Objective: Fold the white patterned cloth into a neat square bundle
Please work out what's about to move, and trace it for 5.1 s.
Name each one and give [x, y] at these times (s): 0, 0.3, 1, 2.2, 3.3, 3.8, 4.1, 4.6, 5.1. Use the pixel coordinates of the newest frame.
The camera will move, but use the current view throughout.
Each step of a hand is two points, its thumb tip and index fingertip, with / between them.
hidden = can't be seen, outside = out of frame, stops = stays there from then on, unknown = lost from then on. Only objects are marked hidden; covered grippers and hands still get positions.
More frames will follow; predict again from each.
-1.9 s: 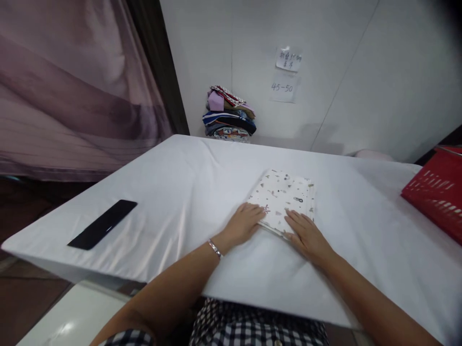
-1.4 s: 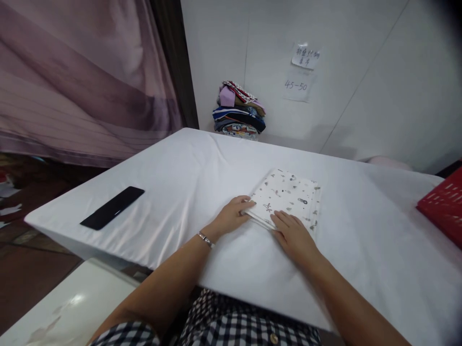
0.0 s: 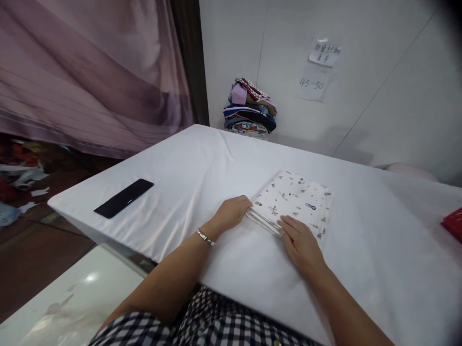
left hand: [249, 207]/[254, 209] [247, 212]/[254, 211] [253, 210]/[257, 212] [254, 217]/[260, 211] [253, 211]/[257, 208] [252, 210]/[257, 207] [254, 209]/[258, 208] [253, 215]/[262, 207] [254, 213]/[261, 209]
right hand: [283, 232]/[277, 223] [283, 233]/[277, 223] [285, 232]/[279, 221] [280, 225]/[274, 217] [281, 235]/[272, 225] [266, 222]/[262, 219] [265, 219]/[259, 209] [266, 217]/[258, 212] [267, 219]/[261, 215]

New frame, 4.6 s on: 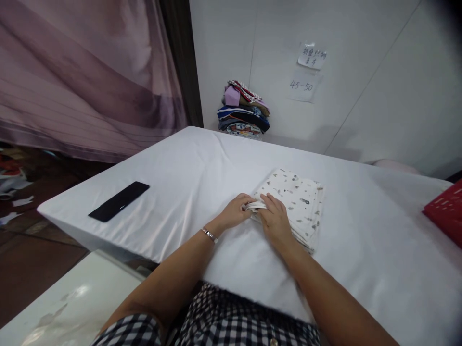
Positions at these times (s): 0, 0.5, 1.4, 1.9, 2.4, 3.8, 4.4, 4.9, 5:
white patterned cloth: [289, 203] [289, 203] [290, 204] [288, 202] [286, 201] [283, 205] [286, 208] [281, 210] [275, 196]
left hand: [250, 212]/[258, 204] [252, 210]/[258, 206] [250, 209]/[258, 204] [248, 208]/[252, 199] [246, 207]/[253, 196] [290, 226]/[291, 212] [274, 207]/[273, 192] [258, 189]/[255, 184] [256, 176]/[257, 170]
right hand: [263, 213]/[255, 209] [264, 215]/[258, 212] [310, 241]/[295, 227] [309, 241]/[292, 227] [306, 241]/[292, 226] [295, 192]/[304, 186] [292, 184]/[300, 179] [303, 189]/[309, 187] [304, 193]/[310, 194]

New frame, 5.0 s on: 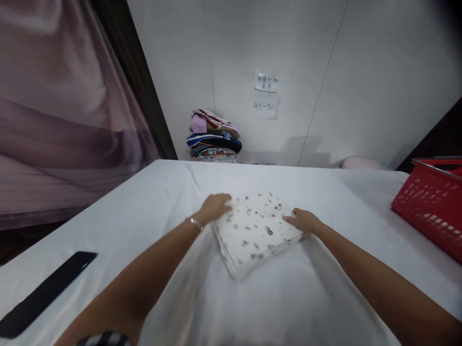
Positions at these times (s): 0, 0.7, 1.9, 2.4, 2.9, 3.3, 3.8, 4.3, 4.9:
left hand: [230, 212]/[231, 203] [237, 249]/[239, 247] [231, 249]/[237, 247] [233, 247]/[237, 245] [226, 252]/[231, 248] [226, 256]/[232, 251] [222, 257]/[225, 256] [214, 246]/[209, 259] [222, 246]/[214, 256]
right hand: [284, 218]/[291, 215] [278, 244]/[271, 241] [282, 242]/[272, 239] [287, 243]/[276, 239] [292, 243]/[280, 239] [292, 245]/[281, 239] [290, 243]/[284, 242] stops

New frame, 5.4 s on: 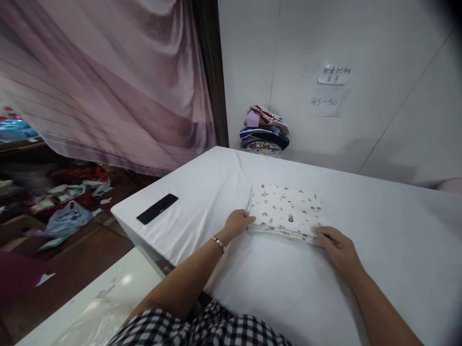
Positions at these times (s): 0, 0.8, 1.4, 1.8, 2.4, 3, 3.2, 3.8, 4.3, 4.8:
left hand: [254, 219]/[247, 223] [253, 218]/[246, 222] [251, 215]/[246, 219] [253, 209]/[248, 213] [256, 195]/[253, 199] [258, 187]/[254, 191] [261, 187]/[255, 188] [273, 212]/[272, 201] stops
right hand: [320, 236]/[316, 233] [326, 230]/[329, 222] [326, 236]/[330, 223] [326, 232]/[330, 224] [326, 231]/[330, 224] [326, 229]/[329, 223] [325, 227]/[326, 223] [307, 209]/[313, 196] [300, 202]/[307, 194] [325, 228]/[332, 220]

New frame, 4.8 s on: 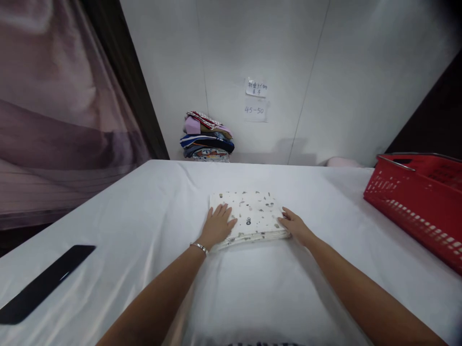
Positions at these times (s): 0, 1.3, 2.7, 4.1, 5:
white patterned cloth: [248, 215] [246, 218] [252, 219] [259, 256] [258, 255]
left hand: [234, 220]/[233, 209] [240, 247]/[244, 226] [208, 231]/[218, 210] [232, 219]/[232, 217] [232, 219]/[231, 220]
right hand: [279, 216]/[282, 207] [282, 221]/[281, 215] [296, 231]/[284, 211] [274, 216]/[272, 211] [274, 215]/[270, 214]

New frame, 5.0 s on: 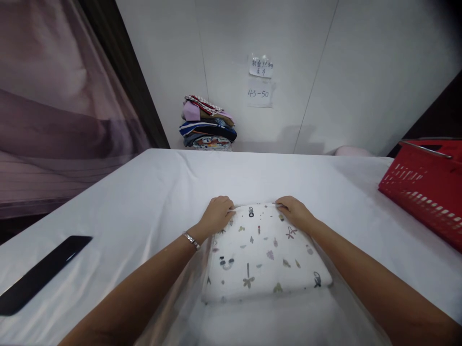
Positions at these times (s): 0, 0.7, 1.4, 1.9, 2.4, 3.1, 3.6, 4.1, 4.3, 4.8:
white patterned cloth: [262, 250] [261, 247] [259, 245] [256, 246] [259, 243] [263, 243] [277, 220] [271, 217] [265, 210] [266, 214]
left hand: [234, 211]/[232, 213] [231, 205]/[231, 207] [255, 225]/[251, 207] [246, 216]/[239, 202] [246, 215]/[240, 202] [225, 225]/[212, 214] [228, 211]/[223, 209] [238, 216]/[235, 220] [237, 224]/[228, 218] [253, 238]/[254, 235]
right hand: [280, 207]/[275, 206] [277, 201]/[276, 204] [263, 216]/[259, 202] [261, 221]/[264, 204] [271, 215]/[274, 200] [307, 242]/[308, 219] [319, 208]/[332, 199] [298, 200]/[311, 186] [288, 193]/[295, 182] [300, 244]/[295, 241]

